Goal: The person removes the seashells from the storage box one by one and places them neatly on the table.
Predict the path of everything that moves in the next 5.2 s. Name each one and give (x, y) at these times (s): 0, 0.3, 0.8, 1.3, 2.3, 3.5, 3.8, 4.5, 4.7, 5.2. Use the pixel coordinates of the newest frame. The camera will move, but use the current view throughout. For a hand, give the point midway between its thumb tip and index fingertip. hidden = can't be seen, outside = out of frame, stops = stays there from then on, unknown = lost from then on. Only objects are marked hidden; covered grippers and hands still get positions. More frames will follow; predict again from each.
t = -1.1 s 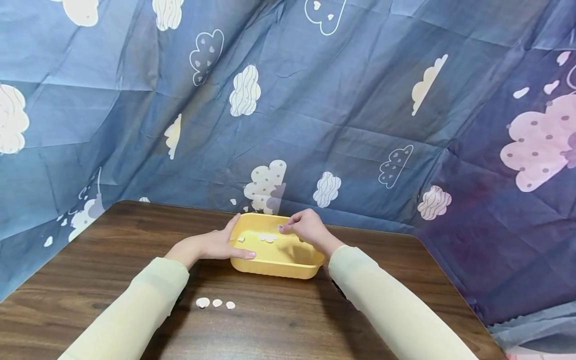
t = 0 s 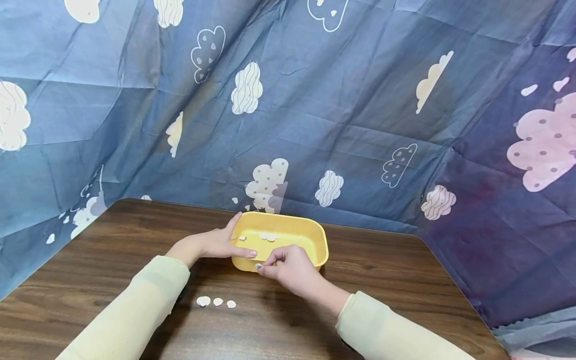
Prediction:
small white seashell: (257, 266) (250, 291) (244, 300) stops
right hand: (270, 273) (263, 295) (259, 303) (261, 301) (252, 307) (251, 307) (252, 308) (270, 247) (285, 220) (287, 234)

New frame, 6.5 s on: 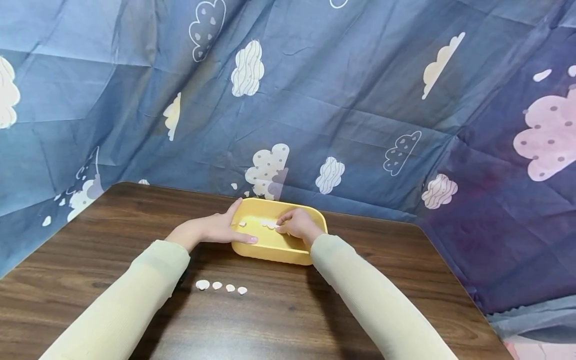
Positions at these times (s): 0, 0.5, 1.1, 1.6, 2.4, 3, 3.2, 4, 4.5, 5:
small white seashell: (276, 226) (278, 230) (278, 230) (278, 226) (270, 244) (263, 277) (263, 279) (255, 293) stops
right hand: (286, 229) (287, 231) (288, 232) (288, 228) (278, 248) (272, 281) (272, 284) (263, 296) stops

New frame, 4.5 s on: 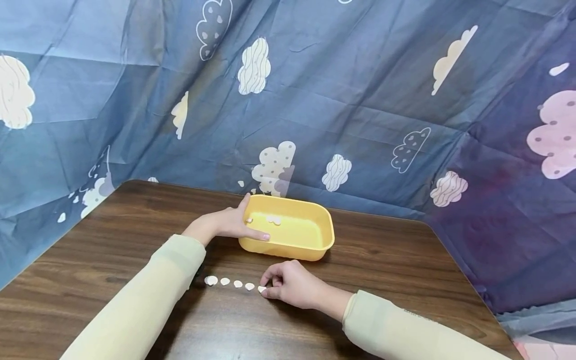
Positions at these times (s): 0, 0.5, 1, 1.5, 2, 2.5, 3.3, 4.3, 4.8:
right hand: (271, 292) (271, 292) (271, 292) (270, 292) (271, 291) (270, 291) (279, 262) (285, 223) (289, 222)

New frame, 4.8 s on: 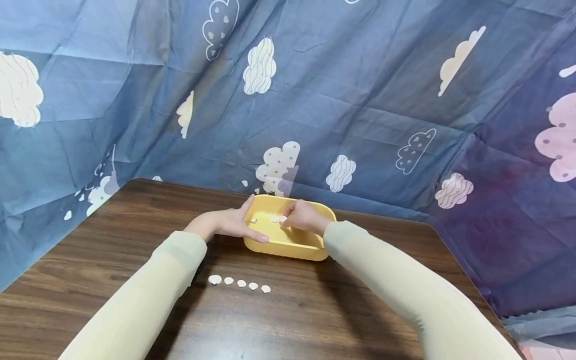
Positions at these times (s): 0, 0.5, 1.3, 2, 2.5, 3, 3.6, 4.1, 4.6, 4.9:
larger white seashell: (283, 219) (300, 196) (290, 244) (288, 284) (284, 292) (287, 293) (285, 294) stops
right hand: (292, 223) (307, 201) (298, 249) (298, 288) (295, 294) (300, 290) (297, 298) stops

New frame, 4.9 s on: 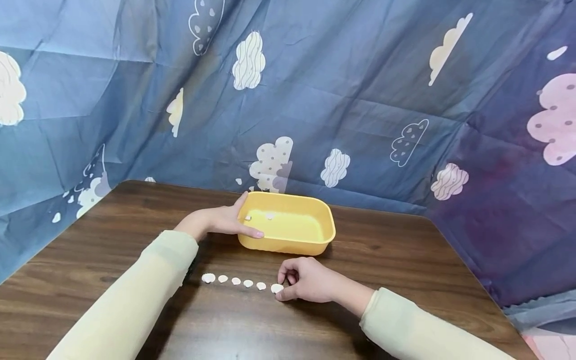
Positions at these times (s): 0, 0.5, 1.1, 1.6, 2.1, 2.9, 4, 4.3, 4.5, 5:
small white seashell: (248, 217) (248, 217) (248, 217) (248, 217) (248, 217) (248, 217) (285, 205) (298, 234) (299, 249) (292, 283)
right hand: (288, 294) (290, 293) (273, 208) (259, 210) (257, 217) (258, 219) (295, 210) (310, 236) (312, 253) (303, 286)

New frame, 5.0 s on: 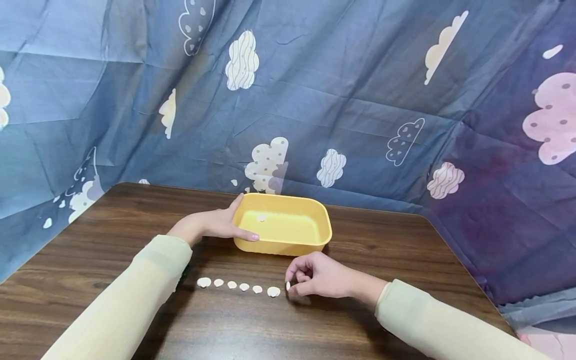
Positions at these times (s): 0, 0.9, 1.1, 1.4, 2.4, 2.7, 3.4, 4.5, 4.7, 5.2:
right hand: (299, 289) (303, 295) (302, 297) (300, 297) (296, 293) (290, 258) (265, 204) (265, 212) (267, 216) (270, 220)

